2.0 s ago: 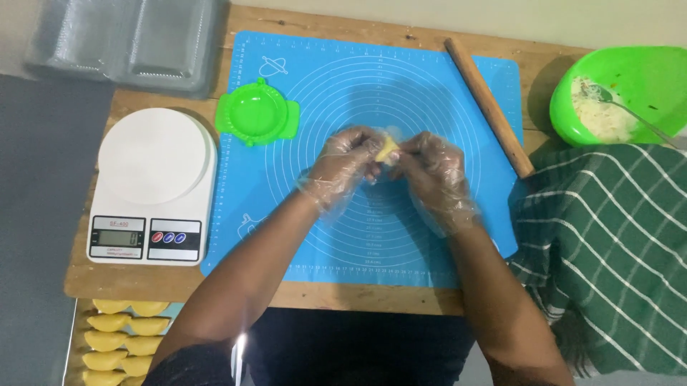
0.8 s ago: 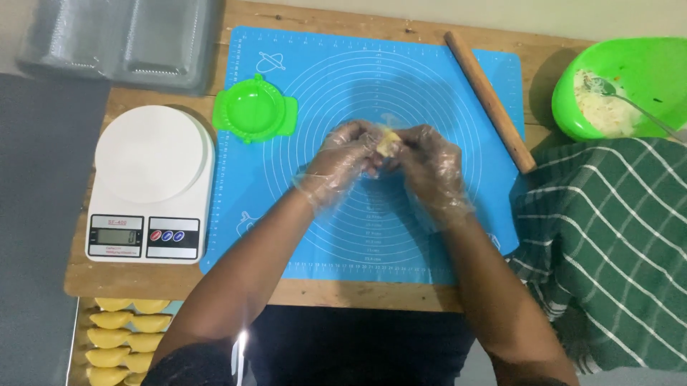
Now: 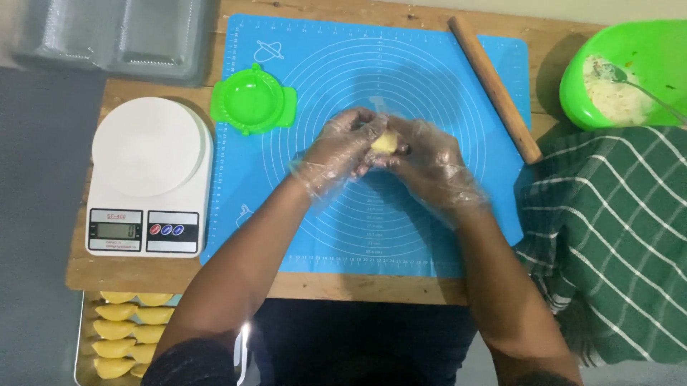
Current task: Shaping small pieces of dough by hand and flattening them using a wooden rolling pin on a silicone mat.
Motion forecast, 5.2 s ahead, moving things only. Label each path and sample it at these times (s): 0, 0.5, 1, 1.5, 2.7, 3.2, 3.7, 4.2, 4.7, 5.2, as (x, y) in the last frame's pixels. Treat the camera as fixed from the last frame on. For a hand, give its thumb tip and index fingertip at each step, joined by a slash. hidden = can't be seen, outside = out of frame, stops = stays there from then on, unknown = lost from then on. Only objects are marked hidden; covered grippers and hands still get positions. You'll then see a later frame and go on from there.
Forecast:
small yellow dough piece: (384, 143) (392, 132) (391, 132) (390, 142) (390, 138) (390, 140) (388, 134) (392, 128) (389, 132) (390, 137)
left hand: (386, 124)/(383, 129) (388, 124)/(387, 131) (387, 118)/(385, 129) (390, 128)/(389, 126) (389, 125)/(386, 129) (393, 125)/(390, 123) (389, 127)/(385, 120) (392, 127)/(387, 116) (387, 123)/(386, 114) (387, 119)/(386, 124)
right hand: (373, 158)/(380, 117) (389, 140)/(396, 120) (387, 130)/(393, 128) (388, 143)/(394, 130) (382, 146)/(389, 129) (373, 144)/(387, 129) (368, 152)/(385, 118) (390, 137)/(393, 119) (386, 139)/(394, 112) (387, 144)/(391, 120)

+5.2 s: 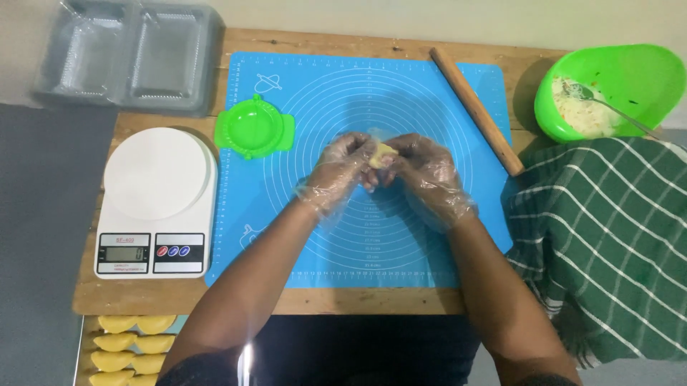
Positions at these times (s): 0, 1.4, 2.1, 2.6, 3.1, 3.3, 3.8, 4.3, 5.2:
left hand: (377, 140)/(377, 144) (388, 150)/(379, 162) (385, 151)/(378, 157) (386, 154)/(382, 133) (379, 146)/(376, 145) (383, 152)/(378, 154) (379, 145)/(378, 155) (376, 141)/(377, 146) (382, 149)/(381, 132)
right hand: (379, 162)/(381, 140) (374, 165)/(379, 155) (375, 169)/(377, 150) (387, 149)/(396, 138) (383, 163)/(388, 144) (372, 169)/(379, 156) (374, 168)/(375, 151) (369, 162)/(380, 148) (379, 150)/(393, 128)

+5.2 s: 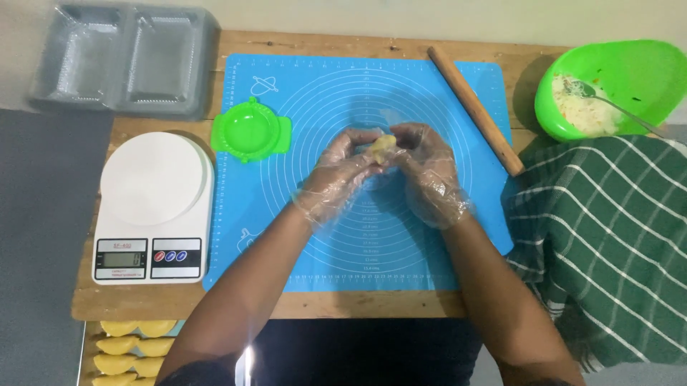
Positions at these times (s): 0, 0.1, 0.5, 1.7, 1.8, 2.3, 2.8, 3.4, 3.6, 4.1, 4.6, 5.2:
left hand: (378, 151)/(377, 133) (381, 154)/(378, 135) (383, 155)/(379, 134) (380, 152)/(374, 131) (383, 153)/(373, 131) (387, 148)/(376, 144) (384, 145)/(374, 129) (368, 138)/(369, 128) (369, 142)/(367, 139) (374, 149)/(377, 138) (375, 156)/(372, 137) (378, 144)/(373, 135)
right hand: (375, 151)/(389, 128) (362, 156)/(375, 137) (383, 152)/(387, 135) (385, 151)/(391, 137) (381, 155)/(397, 131) (381, 154)/(390, 143) (372, 156)/(384, 132) (372, 157)/(380, 134) (367, 165)/(376, 146) (395, 137)/(392, 129) (378, 142)/(379, 134) (373, 151)/(384, 136)

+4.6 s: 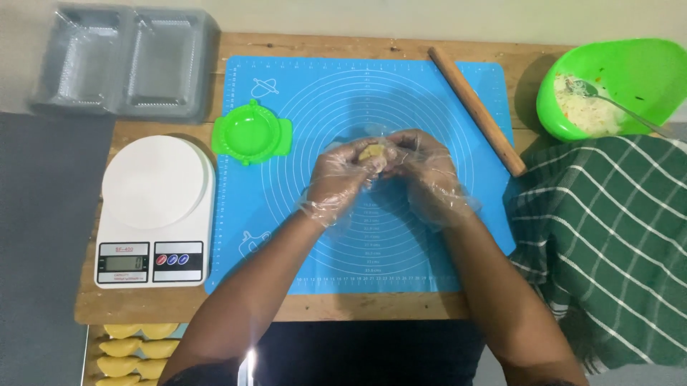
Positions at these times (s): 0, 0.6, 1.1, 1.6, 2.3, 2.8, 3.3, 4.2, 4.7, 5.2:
left hand: (376, 158)/(373, 138) (379, 146)/(374, 137) (384, 149)/(379, 133) (370, 145)/(364, 143) (372, 141)/(372, 136) (379, 153)/(379, 144) (370, 144)/(376, 131) (372, 147)/(373, 143) stops
right hand: (379, 144)/(380, 136) (374, 153)/(385, 138) (375, 149)/(385, 141) (363, 163)/(379, 133) (368, 168)/(380, 142) (371, 173)/(373, 136) (370, 168)/(382, 136) (368, 179)/(379, 149) (368, 171)/(383, 131) (371, 168)/(382, 156)

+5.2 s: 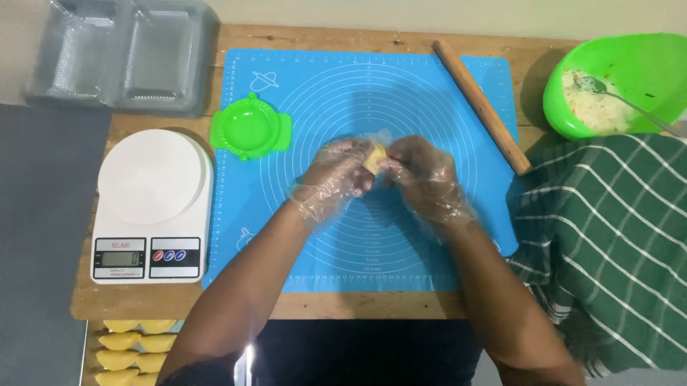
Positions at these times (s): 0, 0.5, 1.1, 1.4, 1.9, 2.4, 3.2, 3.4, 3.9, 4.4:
left hand: (375, 146)/(378, 149) (376, 148)/(377, 155) (380, 154)/(376, 155) (379, 147)/(381, 141) (385, 150)/(385, 145) (383, 152)/(386, 160) (378, 152)/(382, 145) (383, 156)/(387, 156) (377, 147)/(382, 160) (375, 145)/(380, 146)

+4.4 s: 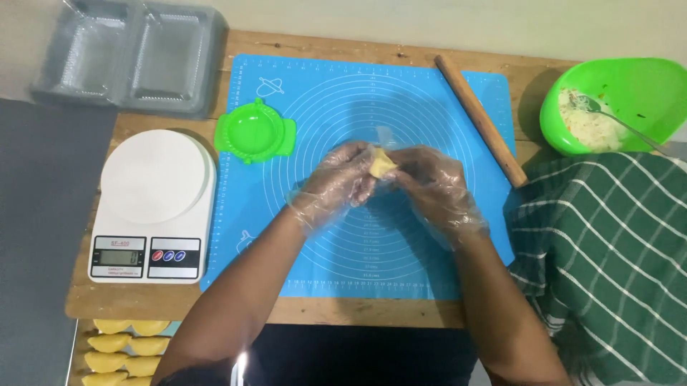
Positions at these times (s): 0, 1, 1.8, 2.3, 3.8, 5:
left hand: (376, 151)/(380, 152) (389, 158)/(385, 171) (385, 156)/(385, 154) (386, 156)/(374, 142) (389, 162)/(378, 141) (383, 152)/(380, 133)
right hand: (383, 170)/(388, 155) (364, 180)/(371, 160) (381, 161)/(379, 150) (388, 152)/(386, 152) (389, 154)/(392, 150) (381, 162)/(387, 150)

